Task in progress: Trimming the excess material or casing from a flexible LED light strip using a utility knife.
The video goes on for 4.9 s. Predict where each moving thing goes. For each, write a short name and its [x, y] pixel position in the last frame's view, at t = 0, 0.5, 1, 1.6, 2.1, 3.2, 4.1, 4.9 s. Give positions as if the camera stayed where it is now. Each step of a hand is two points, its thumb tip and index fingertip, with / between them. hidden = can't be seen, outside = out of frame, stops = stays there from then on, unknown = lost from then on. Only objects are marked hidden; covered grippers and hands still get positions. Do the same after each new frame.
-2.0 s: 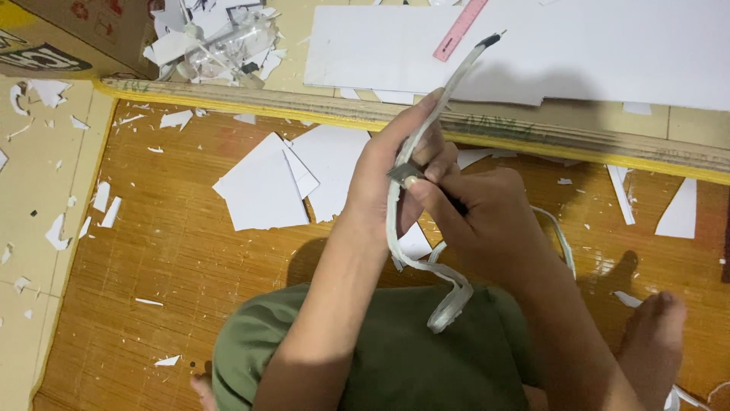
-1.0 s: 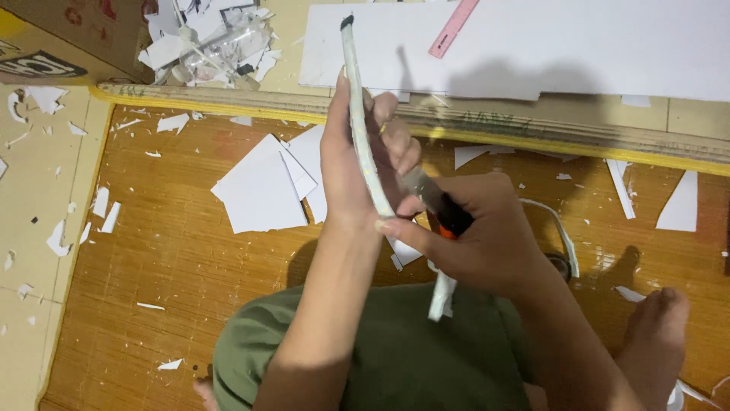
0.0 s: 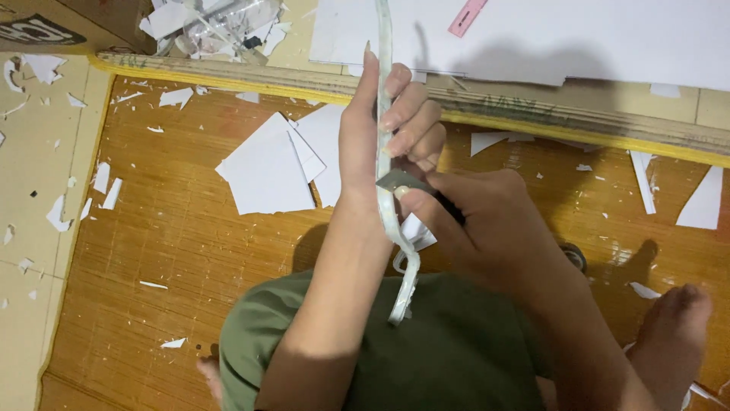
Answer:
white flexible LED strip: [391, 226] [390, 226] [381, 198] [457, 203] [448, 149] [404, 206] [437, 214] [400, 221]
orange and black utility knife: [447, 207] [449, 219] [442, 216] [487, 167] [497, 165] [497, 196] [508, 185] [468, 205]
left hand: [366, 54]/[383, 92] [367, 52]/[385, 91] [315, 49]/[340, 57] [467, 109]/[450, 125] [419, 72]/[439, 89] [401, 58]/[437, 84] [424, 73]/[463, 115] [370, 65]/[401, 79]
right hand: [417, 201]/[442, 222] [419, 216]/[454, 246] [408, 232]/[437, 223] [467, 167]/[490, 181] [452, 167]/[463, 175] [478, 168]/[452, 206] [467, 168]/[464, 186] [432, 199]/[455, 241]

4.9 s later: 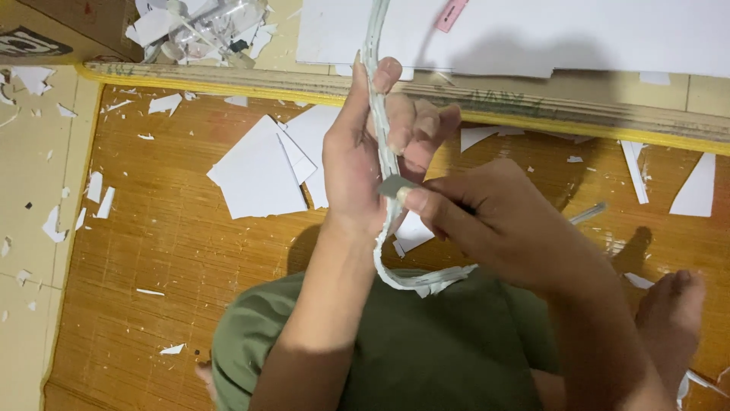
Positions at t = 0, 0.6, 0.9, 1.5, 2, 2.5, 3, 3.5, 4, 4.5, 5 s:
white flexible LED strip: [389, 223] [375, 231] [387, 187] [380, 191] [418, 154] [411, 178] [406, 192] [410, 199] [409, 202] [407, 202] [401, 204]
orange and black utility knife: [456, 204] [433, 221] [441, 210] [481, 188] [504, 161] [509, 191] [499, 167] [497, 173] [493, 177] [471, 190] [460, 197]
left hand: [351, 68]/[382, 80] [277, 88]/[303, 92] [282, 78]/[324, 59] [281, 73]/[315, 83] [332, 60]/[425, 84] [372, 66]/[406, 98] [422, 76]/[433, 125] [444, 99]/[462, 138] [441, 101]/[467, 121] [428, 102]/[452, 101] [440, 134]/[449, 97]
right hand: [420, 200]/[446, 241] [390, 249]/[413, 253] [387, 239]/[405, 241] [420, 218]/[415, 186] [429, 167]/[442, 161] [477, 168]/[452, 152] [466, 140]/[468, 191] [456, 151]/[441, 185] [453, 159]/[453, 174] [433, 176]/[453, 192] [424, 187]/[421, 202]

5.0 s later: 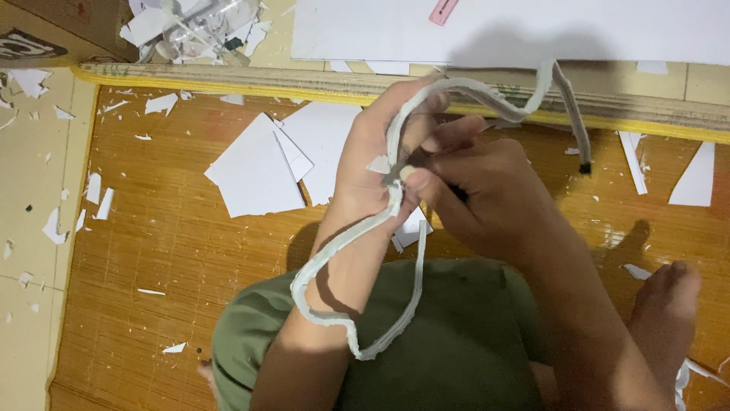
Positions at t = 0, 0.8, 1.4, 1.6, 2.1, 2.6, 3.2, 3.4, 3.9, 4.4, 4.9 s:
white flexible LED strip: [395, 199] [380, 184] [373, 180] [369, 183] [380, 167] [391, 169] [395, 164] [395, 163] [400, 163] [398, 160] [376, 163]
orange and black utility knife: [454, 191] [451, 184] [432, 194] [428, 197] [444, 176] [466, 187] [464, 178] [464, 178] [466, 173] stops
left hand: [432, 127]/[441, 89] [365, 69]/[381, 64] [360, 68]/[374, 79] [347, 66]/[363, 77] [317, 58]/[342, 64] [317, 55]/[366, 73] [327, 56]/[375, 74] [328, 53]/[380, 76] [333, 46]/[405, 68] [335, 52]/[390, 88] [279, 57]/[353, 71]
right hand: [418, 181]/[416, 196] [416, 164]/[441, 207] [398, 176]/[426, 206] [391, 183]/[420, 221] [408, 170]/[390, 181] [408, 179]/[416, 178] [406, 175]/[413, 172] [405, 173]/[414, 177] [410, 174]/[423, 178] [415, 167]/[413, 162] [427, 156]/[408, 169]

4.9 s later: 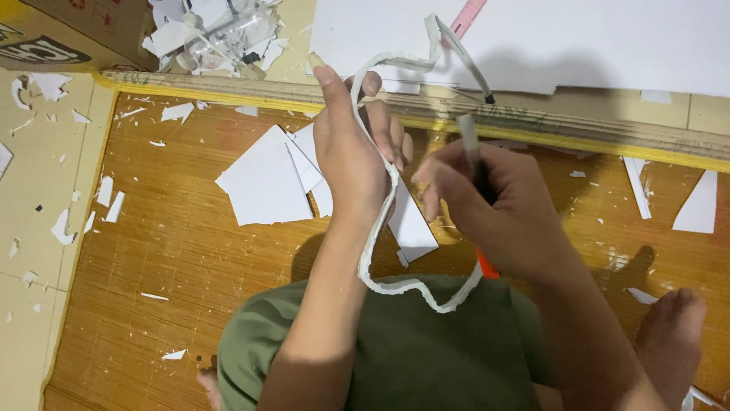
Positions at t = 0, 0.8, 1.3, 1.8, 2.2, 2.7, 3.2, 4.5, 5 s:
white flexible LED strip: [395, 177] [391, 185] [397, 189] [399, 191] [397, 195] [395, 196] [396, 196] [394, 194] [392, 189]
orange and black utility knife: [482, 188] [446, 190] [399, 167] [405, 177] [399, 182] [399, 186] [402, 185] [397, 183] [400, 178]
left hand: [311, 75]/[379, 90] [316, 75]/[379, 97] [364, 73]/[378, 112] [386, 77]/[391, 115] [390, 81]/[390, 121] [392, 81]/[389, 121] [393, 86]/[388, 122] [389, 87]/[388, 124] [378, 86]/[381, 116]
right hand: [444, 173]/[425, 185] [424, 181]/[433, 216] [417, 183]/[424, 223] [420, 185]/[428, 229] [418, 188]/[425, 235] [418, 190]/[427, 237] [418, 192]/[426, 234] [415, 195]/[426, 229] [417, 189]/[427, 219]

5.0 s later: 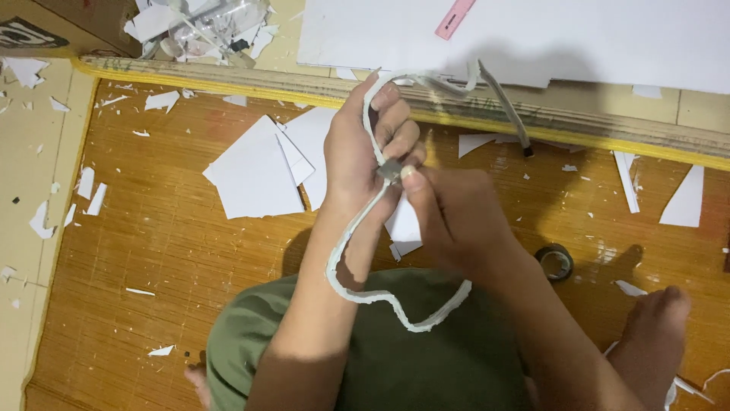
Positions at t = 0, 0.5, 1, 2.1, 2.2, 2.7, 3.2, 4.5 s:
white flexible LED strip: [386, 184] [386, 181] [386, 181] [372, 167] [367, 162] [352, 159] [400, 145] [397, 130]
orange and black utility knife: [394, 172] [395, 166] [441, 192] [409, 220] [409, 225] [407, 227] [440, 203] [438, 183]
left hand: [371, 77]/[374, 108] [366, 74]/[369, 106] [374, 69]/[373, 111] [325, 63]/[350, 82] [310, 56]/[348, 70] [262, 58]/[310, 61] [333, 49]/[412, 53] [413, 86]/[432, 120]
right hand: [411, 184]/[421, 214] [412, 177]/[421, 205] [414, 177]/[429, 199] [381, 229]/[401, 244] [370, 260]/[395, 252] [360, 275]/[382, 256] [401, 223]/[401, 206] [398, 204]/[416, 156]

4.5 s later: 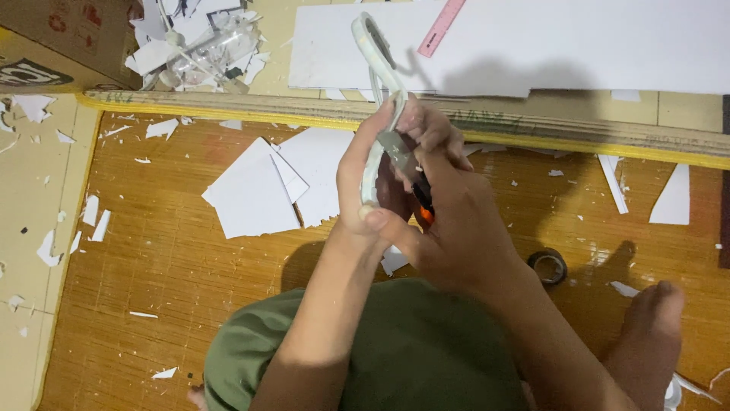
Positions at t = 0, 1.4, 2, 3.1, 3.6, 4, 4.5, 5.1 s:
white flexible LED strip: [379, 146] [379, 152] [371, 161] [375, 165] [375, 158] [372, 163] stops
orange and black utility knife: [421, 194] [447, 194] [439, 195] [440, 200] [434, 194] [430, 195] [429, 198] [435, 197]
left hand: [390, 106]/[409, 136] [397, 117]/[416, 142] [404, 114]/[408, 148] [405, 111]/[408, 142] [400, 113]/[404, 144] [404, 110]/[406, 140] stops
right hand: [384, 215]/[400, 169] [420, 167]/[422, 217] [411, 175]/[415, 200] [409, 180]/[418, 209] [407, 177]/[412, 205] [405, 176]/[412, 199] [403, 183]/[413, 198] [407, 177]/[417, 203]

